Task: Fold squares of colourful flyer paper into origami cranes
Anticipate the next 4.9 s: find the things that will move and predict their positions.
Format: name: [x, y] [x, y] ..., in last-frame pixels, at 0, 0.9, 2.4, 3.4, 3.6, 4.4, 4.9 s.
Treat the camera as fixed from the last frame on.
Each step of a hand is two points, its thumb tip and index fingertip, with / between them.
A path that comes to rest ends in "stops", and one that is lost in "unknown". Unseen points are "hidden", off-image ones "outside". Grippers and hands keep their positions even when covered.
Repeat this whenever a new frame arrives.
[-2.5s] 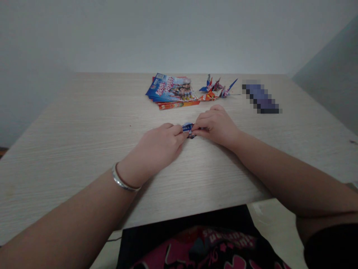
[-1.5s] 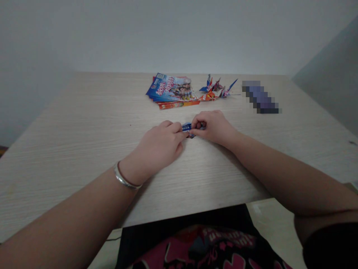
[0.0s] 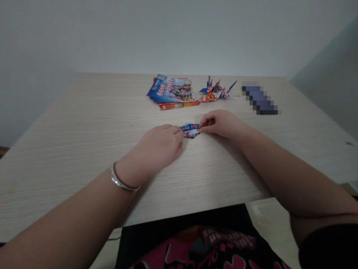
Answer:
left hand: [182, 142]/[179, 143] [187, 147]/[192, 133] [183, 137]/[183, 122] [182, 135]/[182, 133] [184, 135]/[184, 134] [186, 140]/[186, 140] [186, 141]/[190, 138]
right hand: [199, 131]/[199, 130] [200, 130]/[201, 129] [190, 136]/[188, 130] [189, 134]/[188, 130] [191, 133]/[191, 134] [199, 137]/[197, 140] [202, 130]/[202, 129]

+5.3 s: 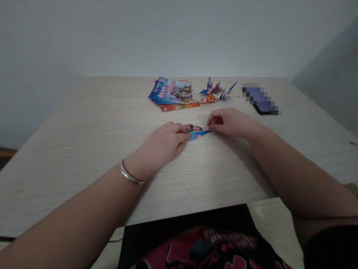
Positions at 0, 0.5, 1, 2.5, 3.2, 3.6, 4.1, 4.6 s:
left hand: [188, 141]/[191, 139] [186, 141]/[186, 136] [187, 140]/[187, 139] [184, 138]/[184, 139] [182, 139]/[184, 141] [180, 139]/[183, 141] [184, 141]/[184, 139] [183, 142]/[187, 138]
right hand: [210, 127]/[208, 127] [195, 139]/[192, 137] [194, 139]/[195, 140] [192, 135]/[191, 136] [191, 135]/[194, 136] [191, 134]/[194, 137] [191, 133]/[195, 135] [193, 132]/[197, 134]

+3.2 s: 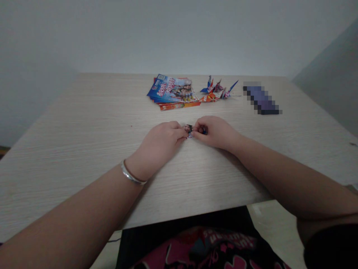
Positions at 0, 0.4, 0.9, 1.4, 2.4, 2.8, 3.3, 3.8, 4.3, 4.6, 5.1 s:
partly folded colourful flyer paper: [190, 132] [190, 130] [190, 129] [191, 128] [192, 128] [193, 129] [194, 128] [194, 128] [193, 128] [192, 130] [186, 141]
left hand: [184, 137]/[186, 140] [182, 138]/[185, 140] [185, 140]/[186, 138] [184, 141]/[189, 137] [186, 141]/[190, 138] [186, 143]/[191, 138] [185, 142]/[185, 140] [184, 141]/[183, 142] [182, 141]/[182, 143] [181, 136]/[178, 139] [185, 137]/[178, 133]
right hand: [193, 134]/[196, 135] [193, 133]/[196, 135] [193, 132]/[197, 134] [195, 130]/[199, 133] [196, 132]/[199, 133] [198, 133]/[201, 132] [200, 134]/[201, 133] [201, 134]/[202, 133] [203, 133]/[202, 132] [201, 131]/[202, 131] [200, 134]/[192, 129]

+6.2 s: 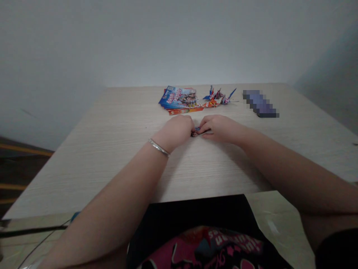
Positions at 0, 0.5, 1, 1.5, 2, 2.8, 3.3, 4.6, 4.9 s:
right hand: [203, 135]/[196, 136] [202, 133]/[199, 133] [197, 132]/[197, 133] [199, 128]/[198, 130] [197, 131]/[197, 134] stops

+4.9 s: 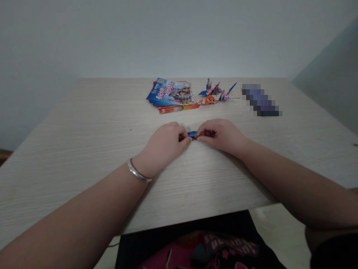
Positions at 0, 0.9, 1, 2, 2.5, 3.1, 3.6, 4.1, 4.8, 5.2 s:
left hand: [188, 138]/[184, 144] [187, 138]/[188, 140] [187, 140]/[188, 142] [187, 147]/[188, 145] [187, 150]/[188, 147] [185, 147]/[184, 149] [186, 147]/[181, 150] [187, 147]/[187, 146] [187, 148]/[188, 146] [189, 148]/[191, 147]
right hand: [198, 138]/[197, 138] [197, 137]/[195, 140] [198, 137]/[196, 140] [202, 138]/[198, 141] [200, 137]/[195, 139] [200, 137]/[195, 140] [201, 137]/[195, 139] [202, 138]/[197, 140] [209, 141]/[201, 142] [208, 141]/[204, 142]

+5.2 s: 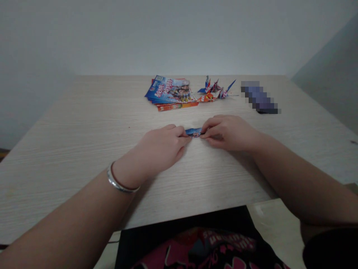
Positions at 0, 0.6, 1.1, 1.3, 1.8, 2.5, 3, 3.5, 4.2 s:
left hand: [187, 146]/[189, 146] [184, 138]/[186, 133] [186, 138]/[182, 139] [186, 138]/[185, 138] [188, 139]/[186, 136] [190, 140]/[188, 138] [187, 139]/[189, 140] [187, 137]/[187, 139] [183, 137]/[186, 139]
right hand: [206, 139]/[202, 140] [196, 138]/[194, 137] [197, 135]/[195, 135] [197, 134]/[193, 133] [196, 138]/[194, 138] [196, 138]/[195, 140] [195, 137]/[195, 138] [193, 137]/[193, 139] [215, 137]/[213, 137]

